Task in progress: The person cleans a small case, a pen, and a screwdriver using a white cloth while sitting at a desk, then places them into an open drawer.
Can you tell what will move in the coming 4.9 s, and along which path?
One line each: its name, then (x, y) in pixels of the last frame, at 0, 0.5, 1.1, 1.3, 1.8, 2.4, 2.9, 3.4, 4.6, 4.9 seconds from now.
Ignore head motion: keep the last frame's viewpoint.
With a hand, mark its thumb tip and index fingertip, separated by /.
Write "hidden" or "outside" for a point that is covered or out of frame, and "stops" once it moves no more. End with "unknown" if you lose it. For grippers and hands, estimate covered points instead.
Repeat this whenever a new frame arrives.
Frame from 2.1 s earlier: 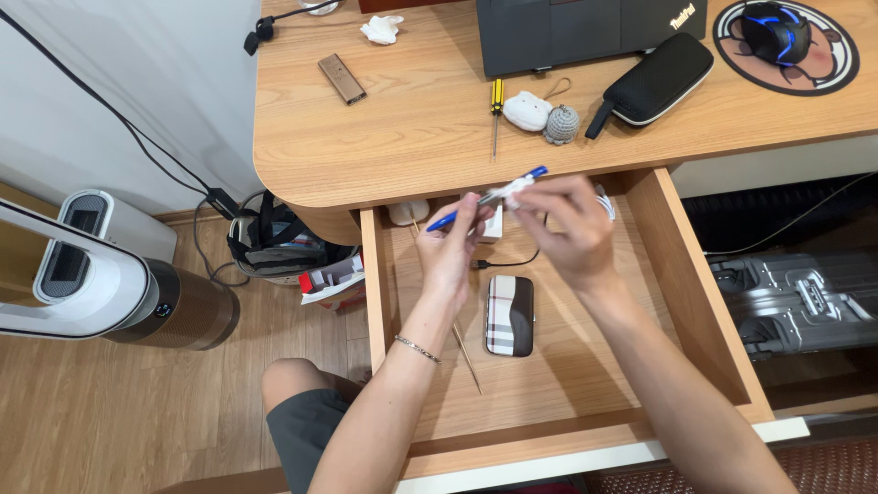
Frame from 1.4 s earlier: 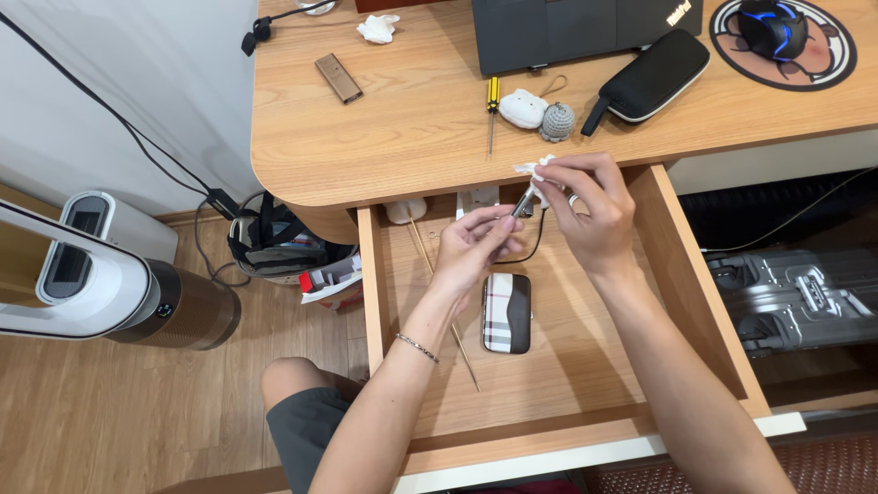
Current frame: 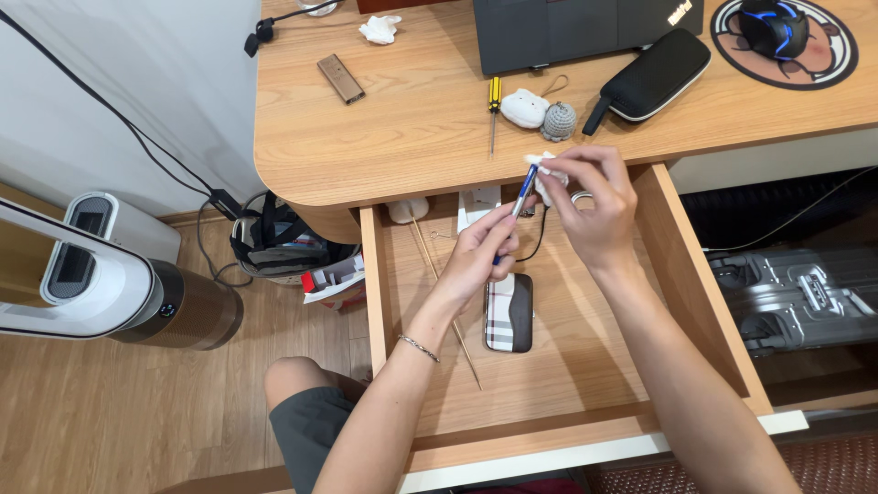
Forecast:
blue ballpoint pen: (519, 206) (515, 221) (544, 229) (569, 269) (588, 299) (587, 298) (581, 295) stops
small crumpled white cloth: (549, 174) (534, 182) (631, 132) (670, 115) (634, 126) (636, 125) (633, 122) (599, 136) (534, 171) (527, 184)
yellow-handled screwdriver: (494, 103) (494, 103) (494, 103) (494, 103) (494, 103) (494, 103) (494, 103) (486, 112) (478, 184) (508, 196)
left hand: (510, 221)/(532, 202) (505, 218)/(536, 216) (537, 238)/(541, 233) (552, 273)/(557, 262) (575, 289)/(580, 285) (573, 292)/(592, 289) (569, 239)/(575, 231) (495, 71)/(467, 75) (450, 196)/(462, 195) (486, 208)/(486, 209)
right hand: (541, 176)/(545, 163) (532, 185)/(535, 174) (637, 129)/(646, 121) (682, 111)/(691, 107) (646, 122)/(656, 111) (647, 120)/(654, 108) (643, 117)/(651, 105) (604, 132)/(611, 121) (545, 179)/(541, 150) (530, 189)/(520, 170)

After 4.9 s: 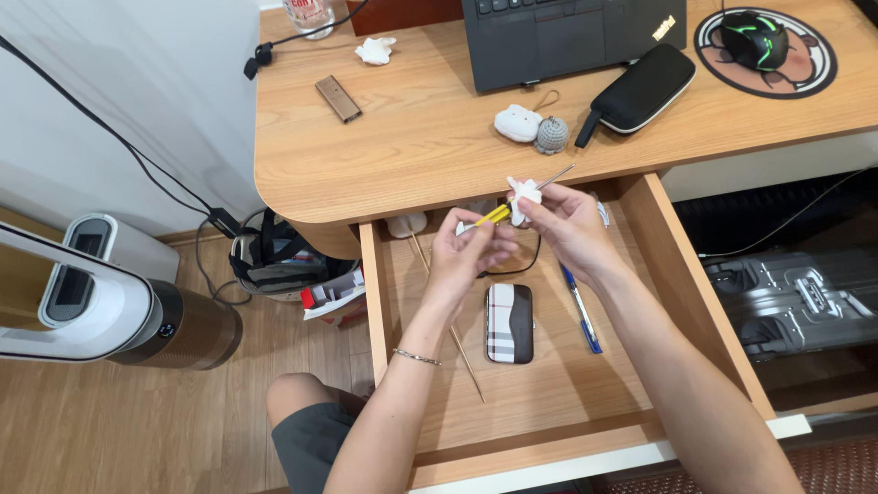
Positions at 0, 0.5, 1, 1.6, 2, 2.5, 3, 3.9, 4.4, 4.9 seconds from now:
small crumpled white cloth: (523, 198) (530, 208) (555, 188) (556, 190) (527, 210) (531, 194) (500, 208) (495, 216) (520, 193) (507, 212)
yellow-handled screwdriver: (505, 209) (508, 227) (506, 234) (474, 213) (489, 227) (469, 199) (499, 204) (507, 197) (507, 222) (508, 197)
left hand: (483, 221)/(484, 222) (511, 229)/(513, 250) (514, 235)/(516, 252) (483, 217)/(484, 199) (500, 232)/(499, 214) (468, 215)/(484, 212) (492, 231)/(487, 231) (499, 234)/(505, 231) (503, 237)/(519, 237) (500, 234)/(518, 231)
right hand: (526, 202)/(516, 184) (527, 203)/(521, 200) (560, 179)/(552, 174) (551, 195)/(545, 174) (529, 209)/(533, 192) (533, 202)/(529, 178) (502, 215)/(505, 199) (499, 229)/(501, 212) (513, 206)/(518, 194) (515, 210)/(519, 199)

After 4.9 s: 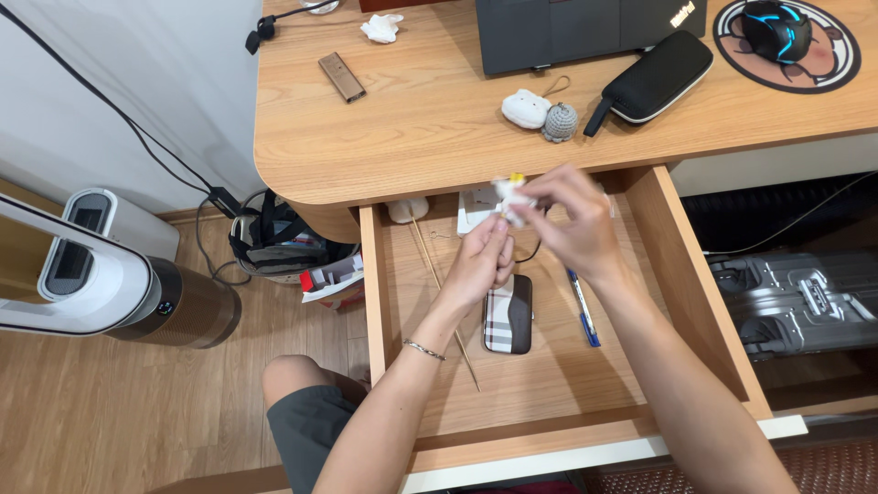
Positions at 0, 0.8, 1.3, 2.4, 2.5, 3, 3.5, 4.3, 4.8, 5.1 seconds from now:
small crumpled white cloth: (512, 200) (506, 203) (526, 183) (629, 133) (640, 127) (647, 135) (624, 155) (647, 181) (662, 197) (637, 252)
yellow-handled screwdriver: (513, 185) (513, 185) (513, 214) (531, 227) (544, 234) (558, 231) (553, 233) stops
white plush charm: (525, 110) (525, 110) (525, 110) (525, 110) (525, 110) (525, 110) (525, 110) (525, 104) (467, 215) (461, 281)
grey crocheted ball: (560, 122) (560, 122) (560, 122) (560, 122) (560, 122) (560, 122) (560, 122) (557, 113) (613, 199) (606, 256)
left hand: (504, 223)/(522, 221) (505, 220)/(520, 228) (501, 221)/(519, 227) (527, 234)/(530, 227) (540, 242)/(538, 229) (555, 237)/(549, 226) (549, 242)/(547, 224) (536, 125)/(518, 71) (471, 243)/(455, 212) (466, 301)/(447, 272)
right hand: (520, 198)/(524, 187) (511, 214)/(513, 196) (527, 192)/(533, 173) (627, 136)/(650, 123) (642, 128)/(664, 117) (650, 121)/(658, 106) (624, 131)/(604, 123) (549, 132)/(575, 110) (604, 215)/(630, 184) (600, 274)/(623, 243)

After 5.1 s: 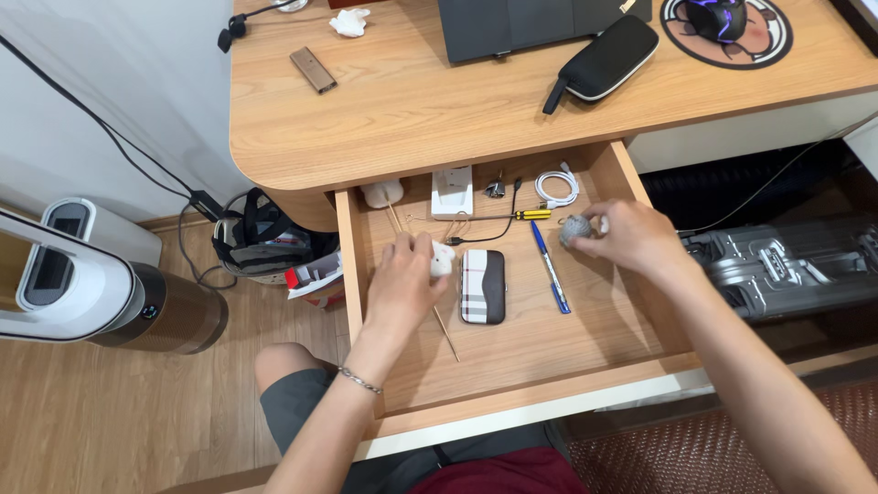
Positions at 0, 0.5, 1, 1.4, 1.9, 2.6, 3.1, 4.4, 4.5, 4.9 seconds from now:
small crumpled white cloth: (602, 225) (607, 209) (611, 191) (616, 177) (620, 173) (607, 190) hidden (517, 256) (518, 257) (528, 247)
black zippered case: (609, 58) (609, 58) (609, 58) (618, 53) (613, 52) (543, 174) (471, 241) (400, 271) (398, 273) (396, 280)
left hand: (445, 279)/(426, 251) (449, 286)/(430, 251) (511, 193)/(483, 157) (617, 95)/(595, 23) (610, 93)/(602, 34) (487, 215)/(507, 148) (424, 233)/(406, 212) (430, 247)/(374, 217) stops
right hand: (569, 247)/(590, 218) (561, 251)/(576, 226) (569, 198)/(590, 178) (583, 167)/(591, 158) (590, 160)/(596, 156) (560, 195)/(565, 164) (498, 250)/(501, 215) (483, 267)/(473, 240) (484, 269)/(473, 241) (494, 259)/(486, 237)

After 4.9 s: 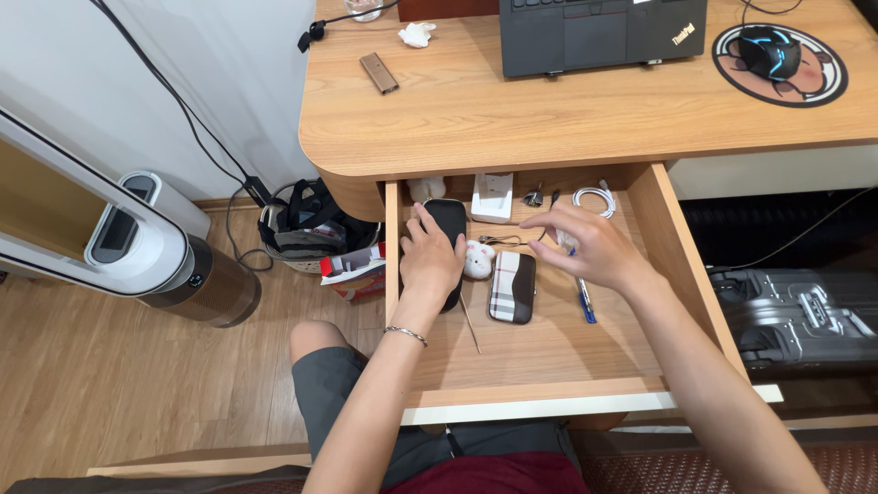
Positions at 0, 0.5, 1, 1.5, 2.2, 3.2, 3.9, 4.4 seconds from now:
black zippered case: (439, 251) (450, 220) (450, 220) (450, 220) hidden hidden hidden hidden
wooden drawer with white front: (562, 292) (560, 284) (555, 253) (542, 215) (529, 200) (524, 195) (524, 192) (520, 180)
left hand: (463, 239)/(413, 203) (485, 449)/(491, 312) (464, 383)/(476, 262) (458, 307)/(469, 191) (452, 249)/(451, 146) (452, 218)/(450, 150) (450, 213)/(449, 154) (447, 162)/(450, 158)
right hand: (530, 248)/(525, 226) (586, 439)/(541, 320) (573, 373)/(547, 268) (554, 300)/(560, 182) (541, 237)/(544, 143) (536, 214)/(538, 144) (537, 211)/(540, 145) (531, 181)/(542, 154)

